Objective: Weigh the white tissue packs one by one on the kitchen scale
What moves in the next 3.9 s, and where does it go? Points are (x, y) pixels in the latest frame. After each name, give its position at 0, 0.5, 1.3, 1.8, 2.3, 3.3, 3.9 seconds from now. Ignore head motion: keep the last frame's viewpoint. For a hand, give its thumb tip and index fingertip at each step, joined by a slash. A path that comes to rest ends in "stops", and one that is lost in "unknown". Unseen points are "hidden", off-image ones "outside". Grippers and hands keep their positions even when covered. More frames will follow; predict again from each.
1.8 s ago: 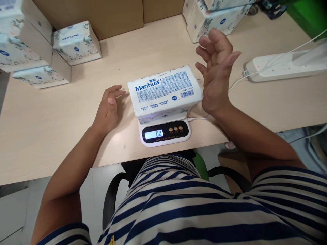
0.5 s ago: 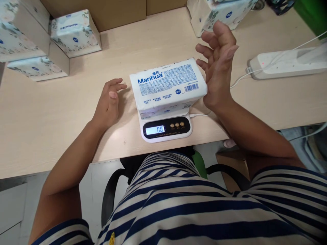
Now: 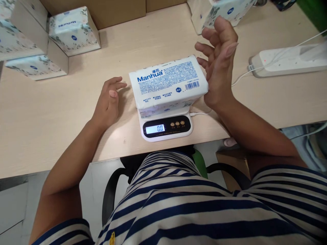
white floral tissue pack: (168, 87) (154, 91) (221, 27) (217, 37) (233, 22) stops
white floral tissue pack: (75, 31) (75, 31) (75, 31) (75, 31) (75, 31) (101, 61) (156, 81)
left hand: (113, 95)/(127, 86) (107, 90)/(120, 84) (99, 86)/(85, 63) (100, 88)/(97, 71) (111, 86)/(109, 78) (109, 87)/(105, 79) (112, 88)/(105, 77)
right hand: (233, 49)/(209, 15) (167, 103)/(138, 69) (221, 46)/(217, 15) (221, 46)/(214, 23) (111, 56)/(96, 25) (108, 82)/(92, 43) (163, 102)/(144, 61)

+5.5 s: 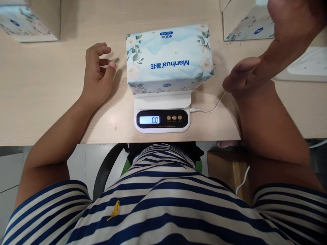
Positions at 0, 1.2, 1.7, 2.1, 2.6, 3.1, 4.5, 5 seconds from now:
white floral tissue pack: (169, 60) (159, 62) (189, 34) outside outside outside outside outside
left hand: (114, 65)/(109, 51) (110, 64)/(105, 51) (106, 61)/(101, 49) (106, 60)/(101, 47) (107, 59)/(104, 47) (115, 68)/(113, 54) (118, 82)/(119, 65) (119, 84)/(121, 79)
right hand: (252, 54)/(217, 67) (166, 81)/(152, 28) (186, 57)/outside outside outside outside outside outside

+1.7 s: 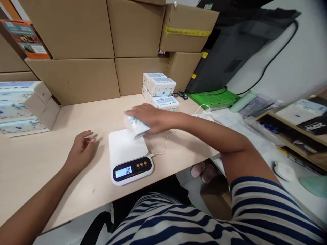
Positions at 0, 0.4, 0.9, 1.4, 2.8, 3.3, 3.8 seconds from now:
white floral tissue pack: (139, 124) (164, 93) (166, 97) (167, 100) stops
white floral tissue pack: (18, 108) (18, 108) (18, 108) (18, 108) (26, 116) (19, 121) (77, 106)
left hand: (95, 140)/(92, 133) (95, 139)/(93, 132) (96, 138)/(94, 132) (101, 142)/(100, 134) (103, 150)/(103, 139) (103, 151)/(105, 147) (101, 148)/(105, 142)
right hand: (141, 132)/(122, 114) (166, 103)/(154, 88) (168, 100)/(158, 91) (170, 105)/(163, 95) (14, 127)/(24, 104) (18, 137)/(18, 112) (82, 125)/(74, 95)

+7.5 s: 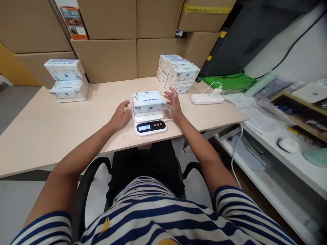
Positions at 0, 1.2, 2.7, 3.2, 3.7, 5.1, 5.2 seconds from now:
white floral tissue pack: (149, 102) (150, 102) (179, 91) (180, 91) (180, 93) (150, 88) (150, 83)
left hand: (130, 108)/(129, 101) (137, 114)/(130, 97) (129, 109)/(127, 98) (131, 109)/(128, 100) (132, 109)/(129, 102) (131, 109)/(129, 103) (132, 112)/(130, 104)
right hand: (177, 93)/(166, 85) (167, 103)/(166, 86) (170, 98)/(172, 89) (174, 96)/(175, 89) (175, 97)/(176, 90) (152, 92)/(145, 86) (150, 88)/(144, 83)

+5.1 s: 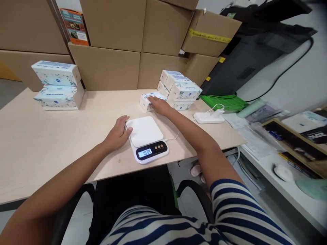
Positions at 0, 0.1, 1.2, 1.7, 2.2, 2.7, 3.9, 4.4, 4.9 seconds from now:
white floral tissue pack: (152, 101) (152, 97) (151, 93) stops
white floral tissue pack: (57, 73) (57, 73) (58, 83) (85, 96) (115, 109) (148, 124) stops
left hand: (132, 127)/(129, 117) (133, 130)/(131, 119) (135, 138)/(138, 127) (136, 140)/(138, 128) (125, 126)/(113, 107) (125, 125)/(109, 105) (128, 122)/(114, 109) (129, 123)/(115, 109) (129, 126)/(115, 111)
right hand: (154, 106)/(147, 99) (152, 102)/(146, 95) (72, 91)/(73, 79) unknown

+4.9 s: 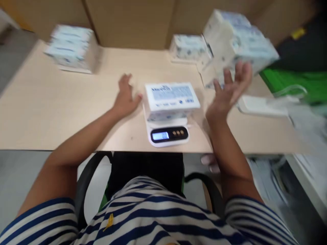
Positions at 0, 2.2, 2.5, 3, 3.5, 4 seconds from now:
white floral tissue pack: (171, 101) (192, 38) (192, 39) (190, 39) (194, 36) (194, 36)
white floral tissue pack: (69, 54) (69, 54) (69, 54) (69, 54) (69, 54) (70, 70)
left hand: (145, 100)/(131, 78) (134, 97)/(129, 82) (134, 97)/(129, 83) (134, 97)/(129, 84) (134, 100)/(131, 84) (135, 102)/(133, 87)
right hand: (167, 106)/(168, 73) (174, 44)/(201, 27) (172, 42)/(197, 28) (174, 46)/(196, 31) (93, 58)/(95, 44) (84, 81)/(85, 67)

